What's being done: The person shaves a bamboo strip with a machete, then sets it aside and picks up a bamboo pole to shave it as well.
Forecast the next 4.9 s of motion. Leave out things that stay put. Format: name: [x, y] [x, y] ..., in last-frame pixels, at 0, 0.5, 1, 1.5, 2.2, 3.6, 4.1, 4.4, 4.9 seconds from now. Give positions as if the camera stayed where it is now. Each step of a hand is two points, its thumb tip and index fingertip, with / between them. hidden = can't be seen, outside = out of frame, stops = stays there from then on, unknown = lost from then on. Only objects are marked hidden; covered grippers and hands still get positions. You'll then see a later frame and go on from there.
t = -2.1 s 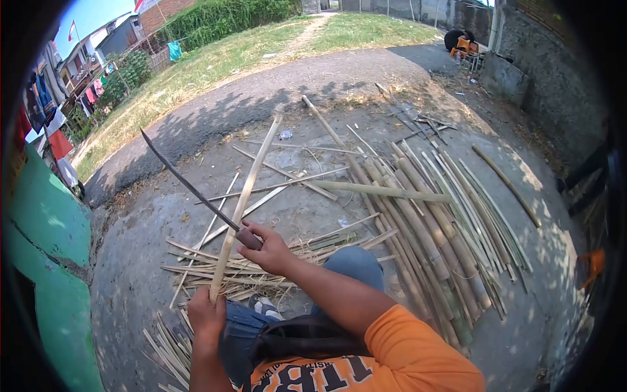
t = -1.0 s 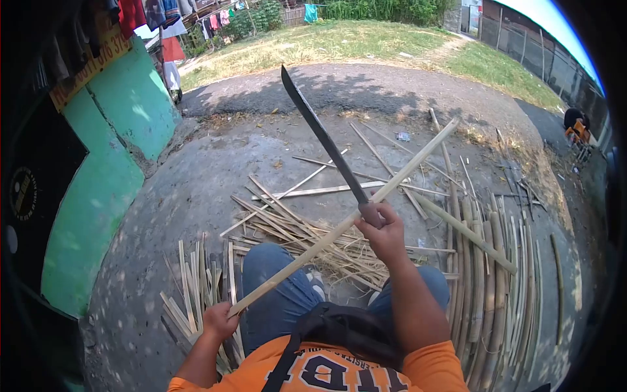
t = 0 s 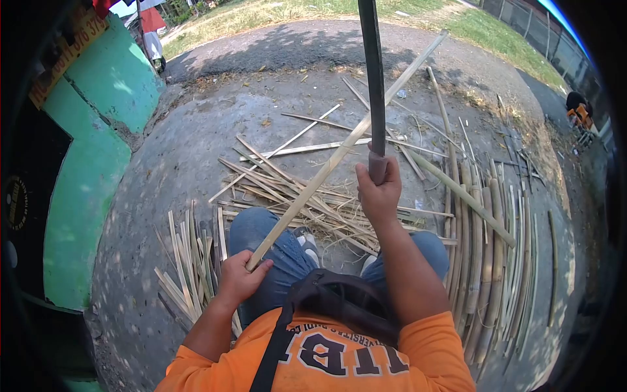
machete: [375, 83] [374, 86] [439, 106] [262, 184] [252, 203] [255, 194] [246, 210] [250, 208] [247, 202]
long pale bamboo strip: [345, 147] [353, 146] [324, 123] [313, 123] [306, 133] [295, 136] [306, 139] [311, 139] [296, 141]
left hand: [270, 263]/[256, 267] [268, 265]/[254, 270] [263, 258]/[250, 265] [261, 239]/[246, 245] [273, 254]/[251, 254] [262, 251]/[248, 256] [261, 255]/[248, 258] [264, 253]/[252, 256] [260, 267]/[244, 269]
right hand: [356, 168]/[367, 159] [364, 165]/[374, 164] [414, 158]/[423, 159] [336, 210]/[339, 195] [329, 198]/[335, 193] [331, 199]/[338, 197] [322, 210]/[328, 208] stops

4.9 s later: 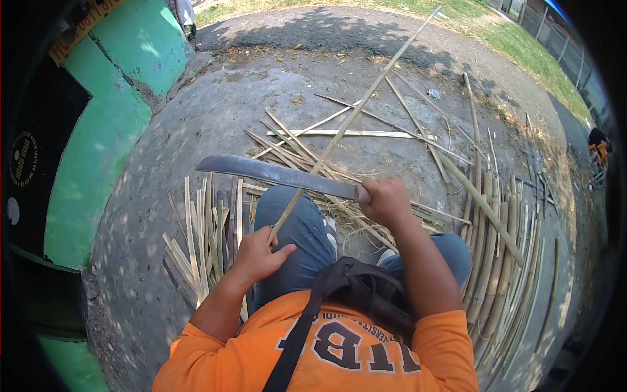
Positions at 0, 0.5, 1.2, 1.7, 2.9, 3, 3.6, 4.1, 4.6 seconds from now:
machete: [285, 176] [296, 174] [287, 191] [293, 176] [308, 147] [310, 147] [313, 141] [319, 138] [324, 133]
long pale bamboo strip: [348, 122] [360, 125] [352, 133] [357, 134] [359, 129] [360, 128] [359, 128] [360, 131] hidden
left hand: [291, 247]/[273, 247] [300, 246]/[279, 241] [294, 235]/[277, 245] stops
right hand: [364, 193]/[371, 193] [374, 187]/[381, 189] [363, 203]/[368, 200] [366, 198]/[370, 195] [371, 189]/[377, 187] [374, 186]/[380, 184] [375, 187]/[379, 185] [379, 185]/[384, 182] [382, 179]/[388, 178]

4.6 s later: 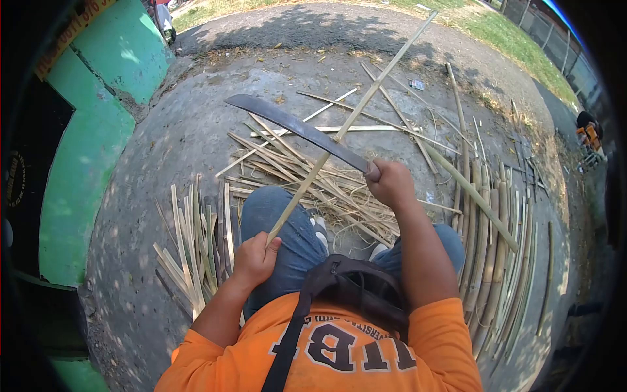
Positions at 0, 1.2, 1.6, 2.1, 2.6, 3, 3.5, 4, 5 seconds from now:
machete: [306, 131] [316, 117] [284, 180] [286, 177] [308, 128] [318, 118] [295, 169] [294, 168] [375, 82]
long pale bamboo strip: hidden [351, 119] [354, 122] [351, 122] [359, 125] [353, 120] [358, 122] [360, 121] [363, 124]
right hand: [368, 174]/[374, 173] [372, 171]/[377, 169] [362, 183]/[370, 183] [365, 191]/[368, 186] [376, 166]/[380, 162] [381, 163]/[384, 160] [376, 173]/[379, 170] [374, 175]/[378, 171] [406, 143]/[410, 144]

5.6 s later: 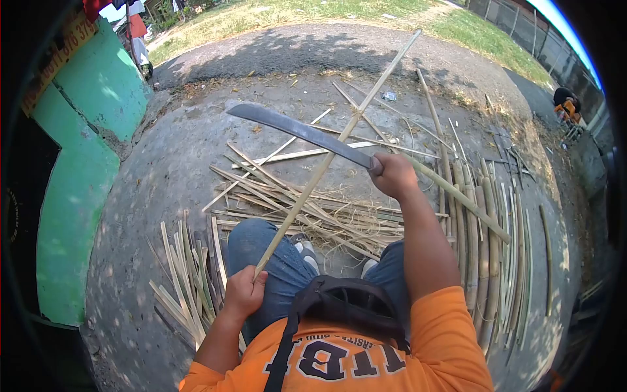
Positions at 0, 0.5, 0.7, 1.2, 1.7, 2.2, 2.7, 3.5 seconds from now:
machete: [307, 133] [280, 190] [317, 124] [291, 163] [349, 106] [279, 190] [254, 238] [258, 212]
long pale bamboo strip: [334, 151] [338, 150] [339, 150] [339, 146] [343, 148] [333, 162] [313, 161] [295, 156]
right hand: [372, 169]/[374, 167] [360, 190]/[361, 186] [378, 167]/[382, 164] [367, 180]/[372, 177] [387, 162]/[393, 162] [355, 198]/[354, 193] [328, 226]/[328, 218] [331, 203]/[336, 201]

